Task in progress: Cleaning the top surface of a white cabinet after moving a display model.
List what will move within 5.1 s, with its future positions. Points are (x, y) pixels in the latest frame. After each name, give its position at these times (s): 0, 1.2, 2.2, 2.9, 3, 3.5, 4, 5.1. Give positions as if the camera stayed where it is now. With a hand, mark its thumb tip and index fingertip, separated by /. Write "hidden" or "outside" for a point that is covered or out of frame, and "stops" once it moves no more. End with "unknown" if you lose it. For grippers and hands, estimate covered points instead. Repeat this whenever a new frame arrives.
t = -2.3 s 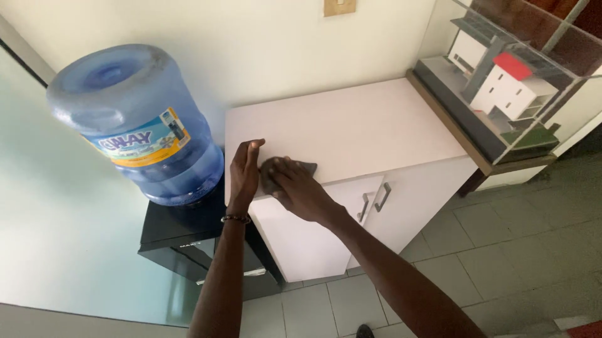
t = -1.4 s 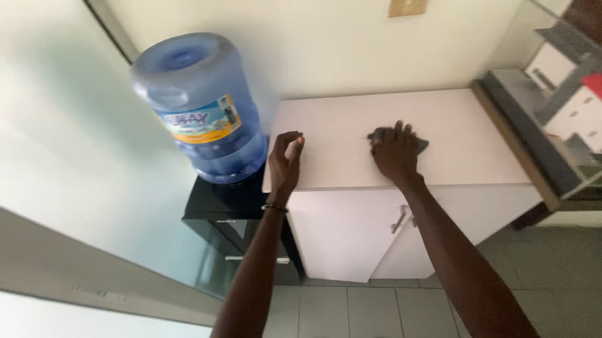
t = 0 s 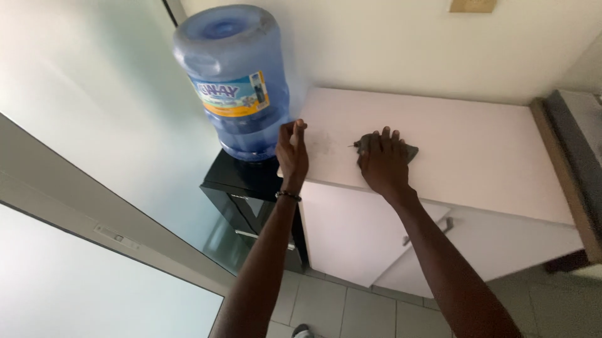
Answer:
dark grey cleaning cloth: (385, 150) (298, 166) (317, 135) (326, 100) (340, 101) (425, 110) (336, 109) (383, 119)
left hand: (299, 124)/(299, 126) (261, 150)/(277, 150) (295, 123)/(290, 120) (302, 131)/(299, 124) (304, 131)/(300, 125) (309, 134)/(303, 128) (307, 133)/(303, 128) (295, 122)/(297, 125)
right hand: (365, 153)/(377, 133) (278, 177)/(282, 153) (296, 149)/(299, 126) (315, 108)/(313, 97) (330, 107)/(331, 95) (414, 115)/(414, 99) (314, 108)/(316, 111) (356, 107)/(380, 97)

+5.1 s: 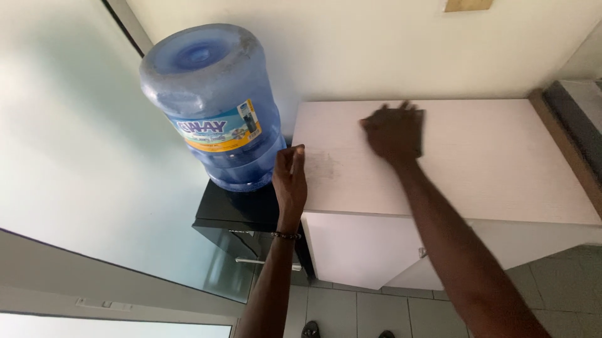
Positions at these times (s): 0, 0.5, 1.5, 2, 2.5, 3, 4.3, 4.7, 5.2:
dark grey cleaning cloth: (394, 128) (316, 145) (383, 146) (317, 170) (443, 165) (338, 175) (489, 188) (365, 179) (408, 171)
left hand: (302, 150)/(303, 150) (290, 150)/(287, 147) (290, 142)/(294, 147) (268, 159)/(281, 149) (277, 153)/(298, 157) (265, 156)/(292, 150) (341, 163)/(329, 153) (352, 177)/(339, 156) (345, 171)/(335, 156)
right hand: (364, 119)/(387, 104) (292, 153)/(290, 142) (357, 137)/(377, 123) (294, 170)/(303, 144) (423, 151)/(440, 141) (310, 179)/(309, 179) (474, 165)/(505, 154) (336, 183)/(338, 184) (379, 177)/(382, 177)

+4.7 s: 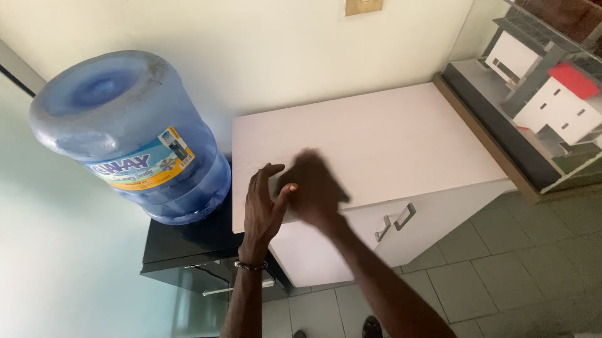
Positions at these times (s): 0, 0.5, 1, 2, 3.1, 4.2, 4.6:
dark grey cleaning cloth: (310, 183) (348, 168) (435, 157) (426, 144) (386, 132) (320, 130) (411, 107)
left hand: (295, 185)/(278, 167) (286, 181)/(275, 167) (298, 185)/(279, 167) (327, 157)/(316, 148) (327, 159)/(312, 145) (321, 159)/(308, 144) (330, 164)/(317, 153)
right hand: (283, 193)/(286, 194) (323, 178)/(326, 178) (412, 140)/(436, 125) (399, 142)/(408, 131) (368, 138)/(373, 133) (305, 132)/(306, 128) (392, 106)/(395, 105)

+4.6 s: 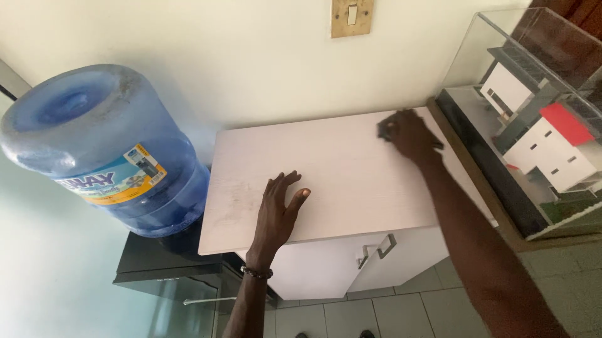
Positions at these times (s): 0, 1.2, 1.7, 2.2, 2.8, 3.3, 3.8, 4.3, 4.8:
dark grey cleaning cloth: (405, 130) (321, 137) (410, 124) (426, 131) (459, 200) (417, 209) (340, 214) (448, 204) (403, 184)
left hand: (307, 191)/(297, 176) (307, 193)/(299, 181) (311, 189)/(302, 179) (312, 191)/(306, 178) (316, 193)/(309, 179) (319, 193)/(311, 179) (314, 194)/(311, 179) (317, 192)/(309, 178) (314, 191)/(305, 178)
right hand: (385, 127)/(389, 126) (305, 136)/(304, 136) (395, 116)/(403, 108) (409, 126)/(423, 115) (448, 198)/(461, 177) (391, 204)/(410, 180) (313, 221)/(319, 199) (433, 197)/(435, 196) (381, 178)/(393, 160)

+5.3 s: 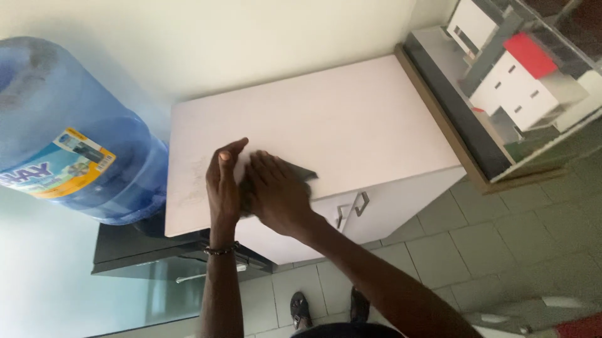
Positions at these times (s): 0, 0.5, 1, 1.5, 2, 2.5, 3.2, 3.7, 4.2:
dark grey cleaning cloth: (274, 183) (395, 146) (286, 152) (253, 203) (280, 159) (190, 197) (244, 136) (192, 144) (217, 199)
left hand: (224, 153)/(242, 142) (222, 155)/(242, 145) (203, 159)/(210, 152) (171, 192)/(160, 175) (144, 178)/(154, 174) (106, 213)/(135, 193) (148, 253)/(144, 239) (156, 278)/(138, 280) (177, 204)/(174, 201)
right hand: (249, 195)/(252, 164) (373, 146)/(381, 126) (263, 161)/(266, 144) (237, 225)/(223, 204) (254, 163)/(256, 136) (167, 219)/(151, 196) (220, 138)/(223, 117) (170, 162)/(178, 149) (189, 229)/(177, 197)

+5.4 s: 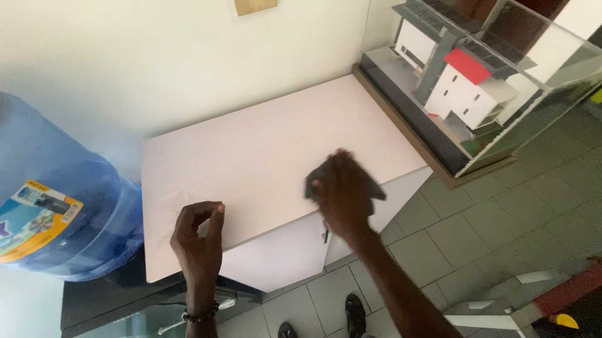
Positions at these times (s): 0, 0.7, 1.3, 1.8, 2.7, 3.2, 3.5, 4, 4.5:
dark grey cleaning cloth: (342, 184) (313, 202) (347, 197) (241, 231) (171, 254) (154, 253) (152, 221) (147, 180) (212, 220)
left hand: (219, 209)/(217, 208) (210, 207)/(209, 207) (141, 284)/(141, 277) (118, 314)/(135, 288) (117, 325)/(138, 299) (111, 320)/(134, 296) (87, 337)/(117, 305) outside/(117, 319) (141, 280)/(143, 269)
right hand: (316, 180)/(332, 156) (298, 222)/(286, 195) (326, 220)/(315, 183) (219, 262)/(200, 224) (144, 274)/(123, 245) (133, 297)/(130, 280) (135, 259)/(150, 249) (118, 205)/(134, 206) (200, 245)/(177, 228)

